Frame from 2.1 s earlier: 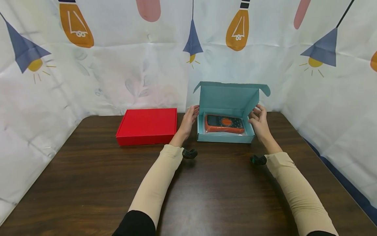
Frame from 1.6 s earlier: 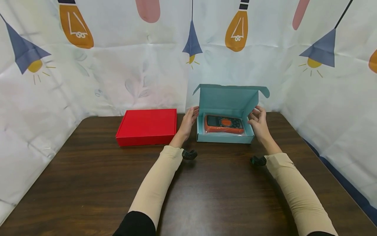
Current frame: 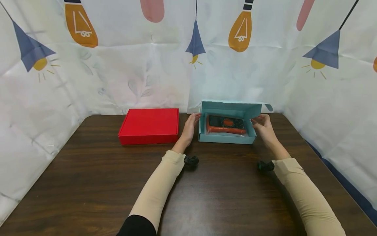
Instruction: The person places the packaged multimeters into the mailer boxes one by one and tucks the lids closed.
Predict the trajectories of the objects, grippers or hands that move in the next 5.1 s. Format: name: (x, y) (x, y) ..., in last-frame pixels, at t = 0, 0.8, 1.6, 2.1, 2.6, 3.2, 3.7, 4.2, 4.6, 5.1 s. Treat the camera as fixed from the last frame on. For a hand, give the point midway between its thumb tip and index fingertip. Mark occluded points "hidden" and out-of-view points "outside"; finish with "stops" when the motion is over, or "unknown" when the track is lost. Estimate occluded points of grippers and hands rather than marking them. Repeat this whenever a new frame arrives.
left hand: (193, 114) (191, 113) (197, 104) (199, 106) (198, 110) (198, 113) (198, 116) (198, 118) (198, 120) (198, 122)
right hand: (251, 119) (256, 117) (261, 106) (258, 108) (256, 113) (256, 116) (254, 118) (252, 120) (251, 121) (250, 124)

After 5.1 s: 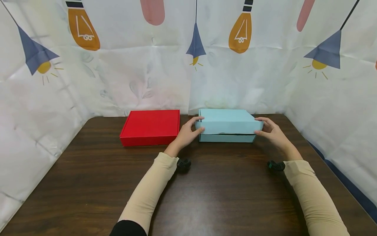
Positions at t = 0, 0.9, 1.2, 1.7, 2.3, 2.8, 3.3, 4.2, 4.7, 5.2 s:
light blue mailer box: (228, 125) (227, 125) (227, 125) (227, 125) (226, 125) (226, 125) (224, 125) stops
right hand: (251, 125) (250, 129) (249, 129) (248, 129) (242, 129) (239, 128) (238, 128) (233, 128) (233, 129) (241, 133)

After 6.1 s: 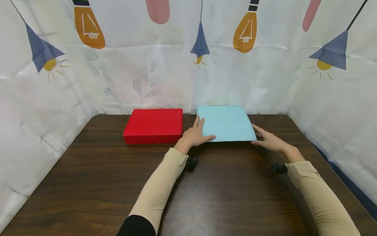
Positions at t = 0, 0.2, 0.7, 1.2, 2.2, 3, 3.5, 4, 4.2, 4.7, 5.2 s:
left hand: (204, 127) (204, 127) (204, 127) (204, 127) (201, 129) (195, 136) (195, 135) (196, 135) (196, 135) (196, 135) (198, 133)

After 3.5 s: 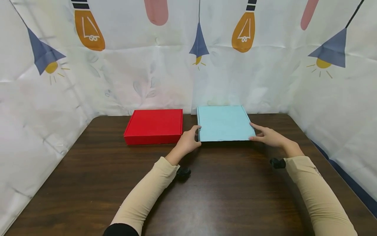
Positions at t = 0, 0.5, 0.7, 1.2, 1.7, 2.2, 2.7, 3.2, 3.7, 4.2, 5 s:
left hand: (195, 135) (195, 135) (195, 135) (196, 135) (197, 133) (198, 131) (203, 130) stops
right hand: (246, 130) (246, 130) (246, 130) (245, 130) (245, 130) (242, 130) (241, 129) stops

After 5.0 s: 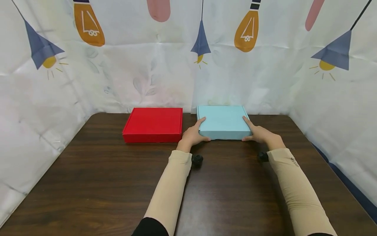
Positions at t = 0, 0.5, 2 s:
left hand: (202, 128) (202, 128) (188, 124)
right hand: (239, 128) (239, 128) (248, 126)

